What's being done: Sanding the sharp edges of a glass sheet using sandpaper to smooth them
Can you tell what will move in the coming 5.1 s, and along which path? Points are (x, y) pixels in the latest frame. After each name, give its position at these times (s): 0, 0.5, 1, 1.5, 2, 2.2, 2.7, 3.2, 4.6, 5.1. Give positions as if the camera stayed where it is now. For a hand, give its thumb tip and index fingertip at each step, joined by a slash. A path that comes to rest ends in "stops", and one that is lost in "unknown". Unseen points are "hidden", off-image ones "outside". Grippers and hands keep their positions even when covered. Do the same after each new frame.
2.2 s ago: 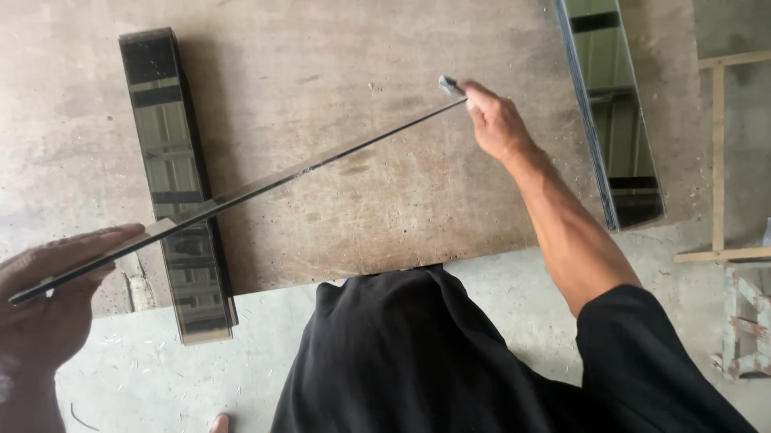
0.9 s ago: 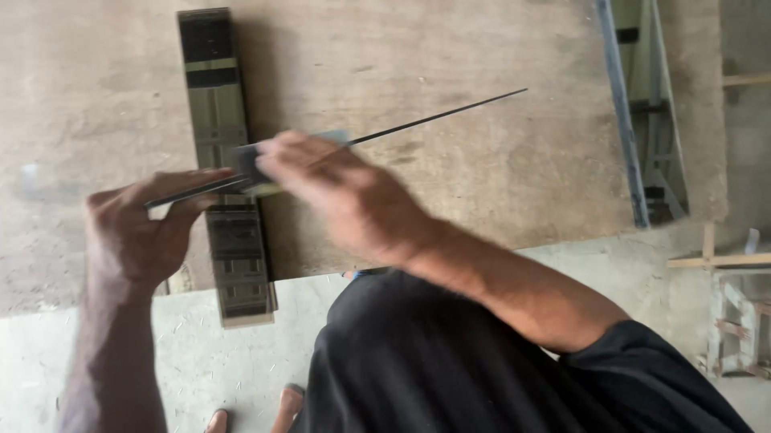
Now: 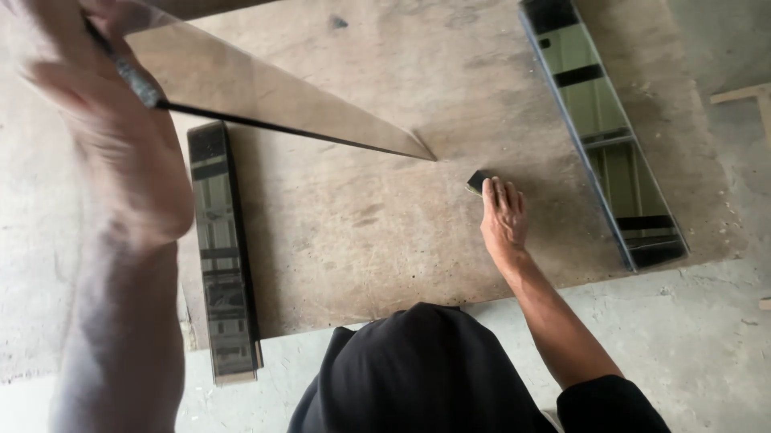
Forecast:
long tinted glass strip: (289, 102) (330, 101) (209, 211) (217, 220) (214, 227) (226, 220) (188, 255) (182, 261) (251, 246) (248, 241)
folded sandpaper: (481, 183) (482, 176) (327, 127) (302, 152) (302, 139) (151, 227) (162, 224) (158, 249) (391, 144) (361, 167)
left hand: (95, 76)/outside (201, 86)/(150, 63) (70, 255)/(87, 249) (80, 279)/(96, 274) (90, 284)/(103, 279) (91, 293)/(107, 284) (107, 296)/(122, 289) (124, 305)/(126, 295) (119, 334)/(113, 318) (115, 335)/(112, 315)
right hand: (491, 199)/(489, 180) (492, 188)/(491, 188) (326, 139)/(316, 130) (324, 153)/(303, 139) (297, 145)/(288, 147) (203, 218)/(176, 199) (175, 250)/(148, 231) (177, 263)/(156, 248) (396, 160)/(375, 147) (387, 174)/(368, 163)

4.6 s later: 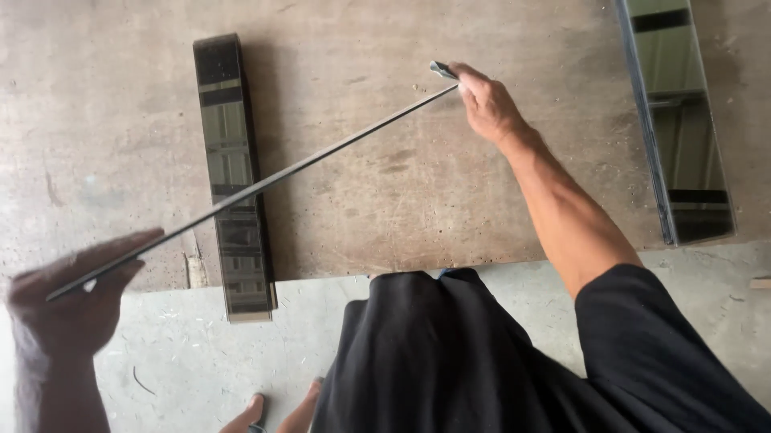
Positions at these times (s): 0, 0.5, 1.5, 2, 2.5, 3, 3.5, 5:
long tinted glass strip: (283, 176) (279, 172) (250, 127) (236, 117) outside (142, 67) (138, 99) (271, 145)
folded sandpaper: (445, 71) (405, 96) (5, 136) (473, 23) (477, 125) (268, 6) (321, 35) (437, 128)
left hand: (141, 260)/(133, 242) (136, 261)/(132, 239) (78, 167)/(62, 150) (21, 147)/outside outside outside outside unknown
right hand: (447, 91)/(425, 73) (434, 107)/(414, 92) (126, 148)/(31, 127) (482, 38)/(473, 25) (486, 122)/(478, 120) (295, 48)/(256, 7) (341, 54)/(328, 27) (426, 177)/(445, 81)

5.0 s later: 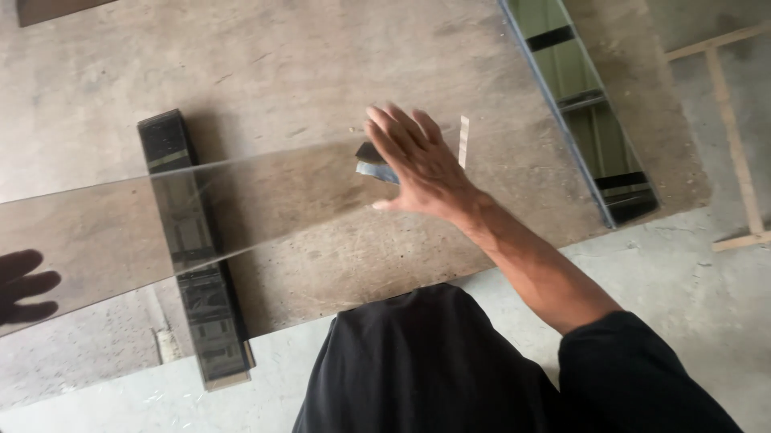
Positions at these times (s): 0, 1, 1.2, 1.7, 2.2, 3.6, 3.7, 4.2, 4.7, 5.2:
long tinted glass strip: (205, 214) (571, 58) (565, 63) (569, 97) stops
long tinted glass strip: (193, 253) (193, 253) (193, 253) (193, 253) (198, 248) (170, 269) (195, 254) (229, 237) (224, 233) (229, 242)
folded sandpaper: (376, 162) (376, 162) (376, 162) (376, 162) (371, 165) (400, 147) (389, 149) (263, 163) (317, 124) (214, 188)
right hand: (377, 211)/(369, 125) (580, 145)/(645, 113) (576, 144)/(639, 110) (514, 146)/(547, 108) (371, 190)/(374, 148) (405, 148)/(412, 152) (396, 149)/(402, 150) (273, 168)/(255, 164) (329, 132)/(310, 127) (212, 215)/(202, 207)

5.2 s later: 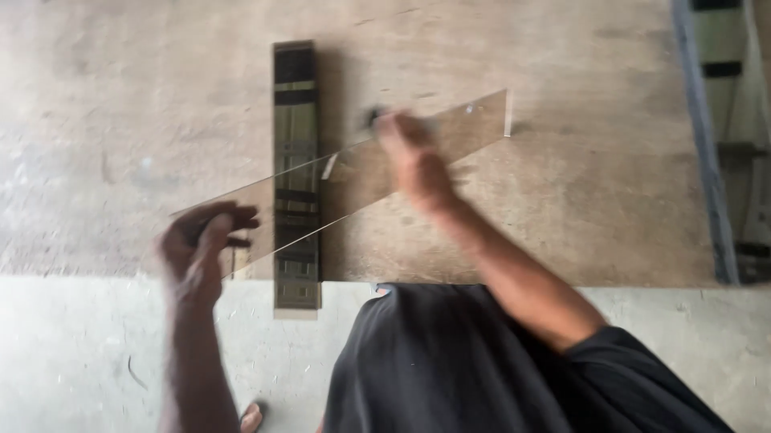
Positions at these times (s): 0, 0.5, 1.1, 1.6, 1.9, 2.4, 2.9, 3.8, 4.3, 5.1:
long tinted glass strip: (349, 180) (337, 180) (343, 174) (343, 172) (362, 168) (362, 162) (350, 181) (355, 182) (387, 161) (358, 171)
folded sandpaper: (383, 121) (198, 203) (187, 208) (182, 203) (211, 196) (225, 197) (351, 176) (513, 135) (278, 191) (525, 138)
left hand: (225, 215)/(236, 205) (223, 202)/(228, 189) (224, 209)/(226, 219) (210, 203)/(217, 197) (230, 202)/(221, 199) (226, 201)/(220, 199) (241, 213)/(238, 206) (238, 222)/(233, 211) (249, 204)/(234, 187) (238, 194)/(231, 180)
right hand: (370, 147)/(365, 137) (225, 215)/(196, 197) (208, 224)/(172, 207) (209, 214)/(183, 198) (237, 220)/(205, 182) (241, 198)/(206, 187) (392, 189)/(366, 168) (528, 153)/(513, 128) (337, 197)/(296, 170) (528, 153)/(515, 128)

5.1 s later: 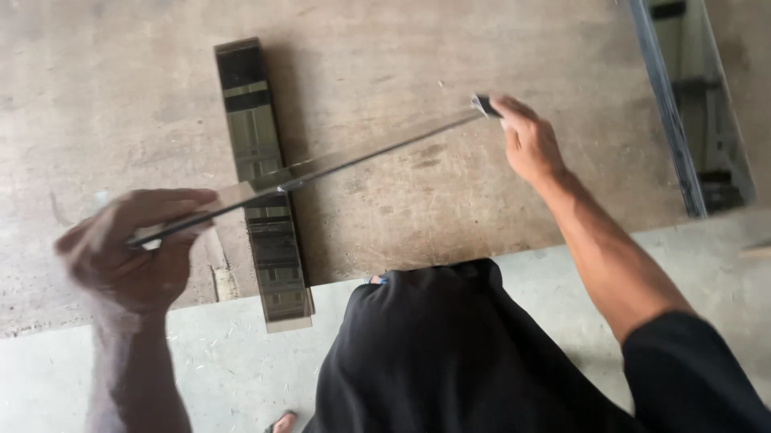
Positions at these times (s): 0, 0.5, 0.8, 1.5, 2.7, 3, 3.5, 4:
long tinted glass strip: (325, 168) (328, 106) outside (291, 35) (272, 132) (247, 152) (244, 156) (239, 165)
folded sandpaper: (487, 107) (535, 113) (516, 131) (493, 52) (151, 150) (135, 159) (89, 194) (152, 191)
left hand: (198, 216)/(187, 203) (163, 106)/(188, 111) outside outside/(173, 31) (134, 194)/(126, 185) (139, 204)/(137, 199) (143, 208)/(137, 203) (159, 214)/(144, 207)
right hand: (493, 121)/(476, 99) (547, 130)/(540, 115) (522, 143)/(531, 120) (501, 71)/(501, 45) (197, 166)/(139, 133) (135, 175)/(98, 135) (164, 181)/(114, 159) (194, 187)/(146, 180)

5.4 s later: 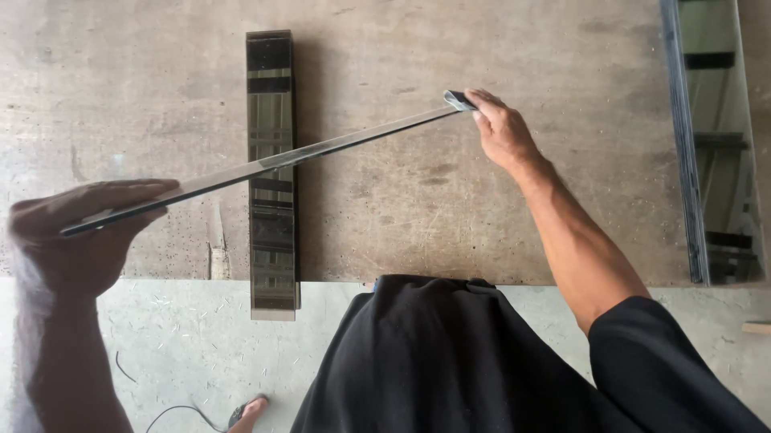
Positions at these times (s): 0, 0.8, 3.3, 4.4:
long tinted glass strip: (289, 156) (279, 162) (435, 136) (722, 121)
folded sandpaper: (459, 101) (186, 194) (501, 130) (501, 130)
right hand: (477, 114)/(468, 91) (229, 191)/(182, 177) (549, 220)/(601, 170) (690, 190)/outside

